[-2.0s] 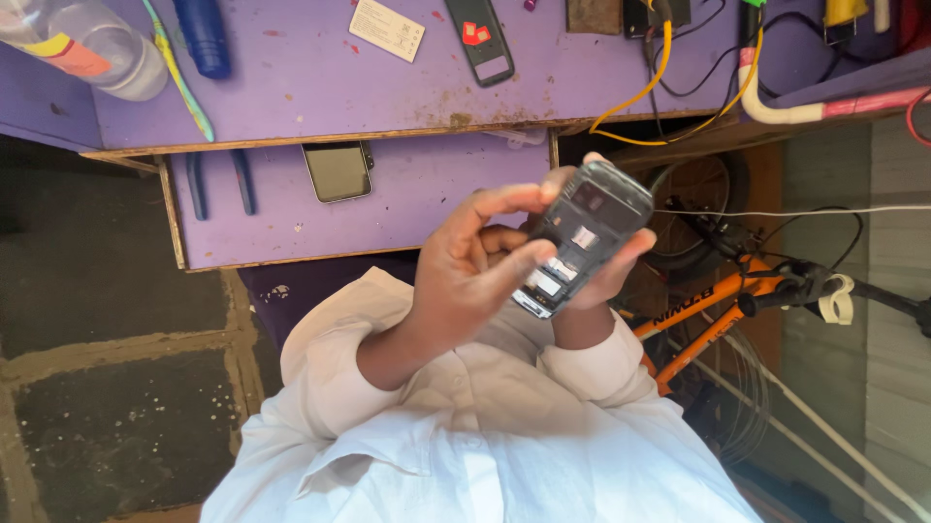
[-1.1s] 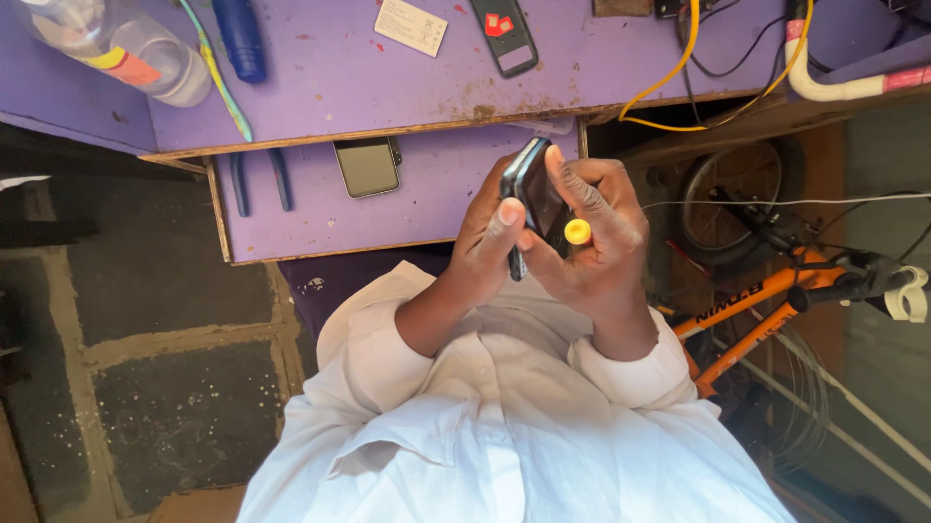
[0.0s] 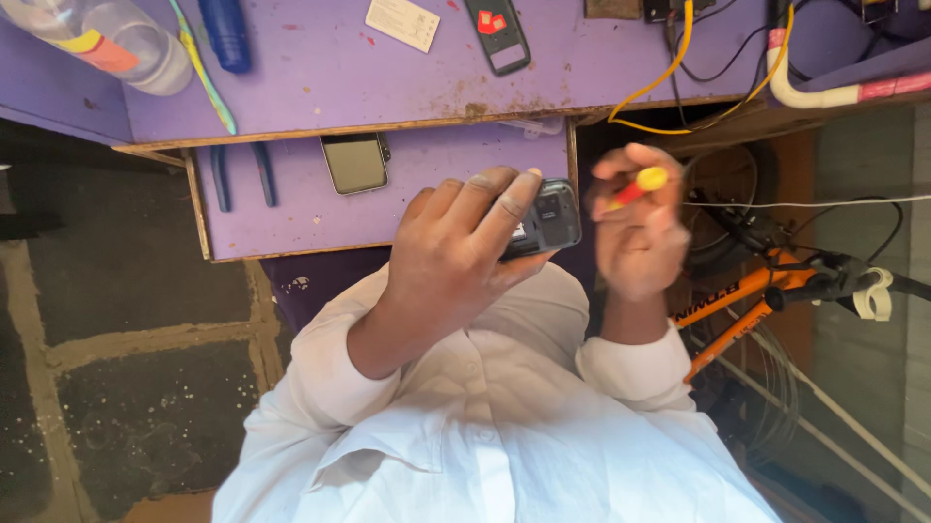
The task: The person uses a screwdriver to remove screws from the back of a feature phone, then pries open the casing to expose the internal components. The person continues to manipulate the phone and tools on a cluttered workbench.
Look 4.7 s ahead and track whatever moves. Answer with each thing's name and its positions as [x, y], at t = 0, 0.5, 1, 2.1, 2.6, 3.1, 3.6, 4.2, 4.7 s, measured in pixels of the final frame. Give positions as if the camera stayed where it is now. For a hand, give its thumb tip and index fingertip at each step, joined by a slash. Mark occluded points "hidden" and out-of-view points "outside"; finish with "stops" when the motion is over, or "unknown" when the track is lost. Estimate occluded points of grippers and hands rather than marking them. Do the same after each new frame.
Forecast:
black feature phone body: [532, 222] [542, 230] [543, 234] [536, 235] [525, 234] [513, 231] [498, 220] [464, 198] [476, 207]
red and yellow screwdriver: [631, 190] [708, 275] [663, 275] [623, 259] [579, 248] [561, 232] [568, 233] [638, 230] [614, 209]
left hand: [535, 258]/[530, 172] [536, 267]/[540, 186] [538, 271]/[535, 189] [531, 272]/[525, 191] [526, 270]/[518, 199] [518, 260]/[504, 194] [508, 251]/[486, 180] [498, 235]/[469, 152] [511, 252]/[485, 164]
right hand: [660, 219]/[635, 157] [692, 289]/[811, 316] [644, 292]/[743, 307] [598, 275]/[677, 281] [533, 254]/[606, 273] [527, 237]/[585, 243] [551, 228]/[599, 233] [657, 236]/[763, 232] [627, 223]/[743, 198]

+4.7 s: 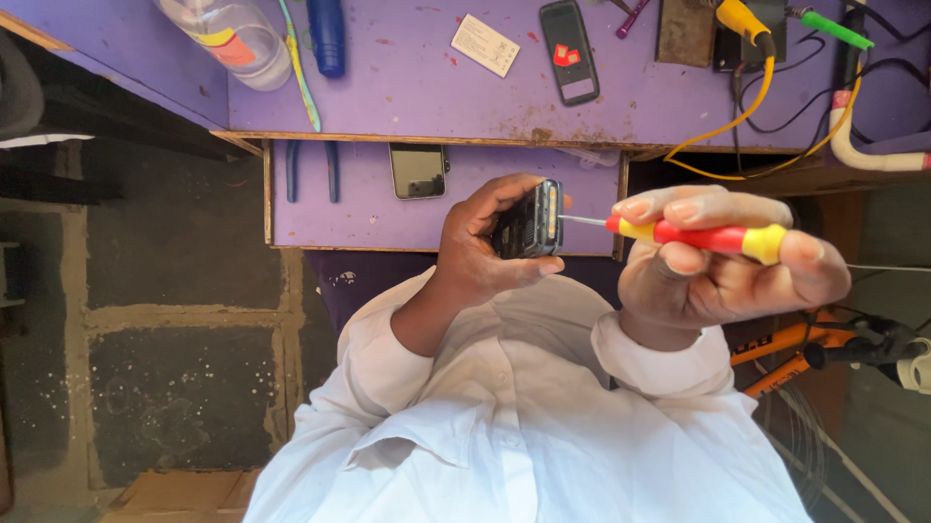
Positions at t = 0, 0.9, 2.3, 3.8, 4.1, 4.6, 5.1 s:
black feature phone body: [529, 222] [537, 275] [474, 205] [488, 201] [485, 204] [509, 195] [514, 193]
red and yellow screwdriver: [676, 232] [674, 156] [561, 159] [547, 223] [537, 221] [545, 219] [561, 224]
phone front cover with keypad: hidden [547, 279] [524, 121] [429, 72] stops
left hand: [558, 269]/[543, 184] [522, 288]/[568, 234] [425, 168]/[503, 153] [512, 229]/[501, 202] [504, 231]/[500, 204] [505, 236]/[507, 211] [497, 233]/[510, 213]
right hand: [687, 246]/[802, 234] [666, 179]/[761, 101] [531, 153]/[562, 116] [527, 221]/[519, 228] [526, 221]/[511, 231] [528, 224]/[516, 229] [546, 227]/[528, 236]

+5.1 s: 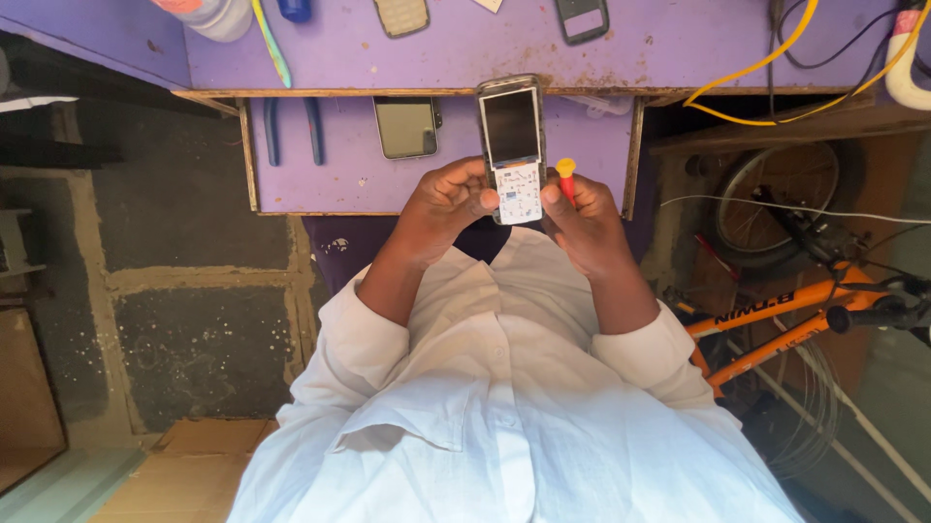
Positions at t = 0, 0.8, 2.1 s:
red and yellow screwdriver: [567, 185] [601, 182] [600, 154]
left hand: [494, 198]/[510, 174] [490, 190]/[507, 172] [478, 180]/[509, 179]
right hand: [550, 189]/[531, 199] [528, 198]/[578, 119] [569, 150]/[564, 123]

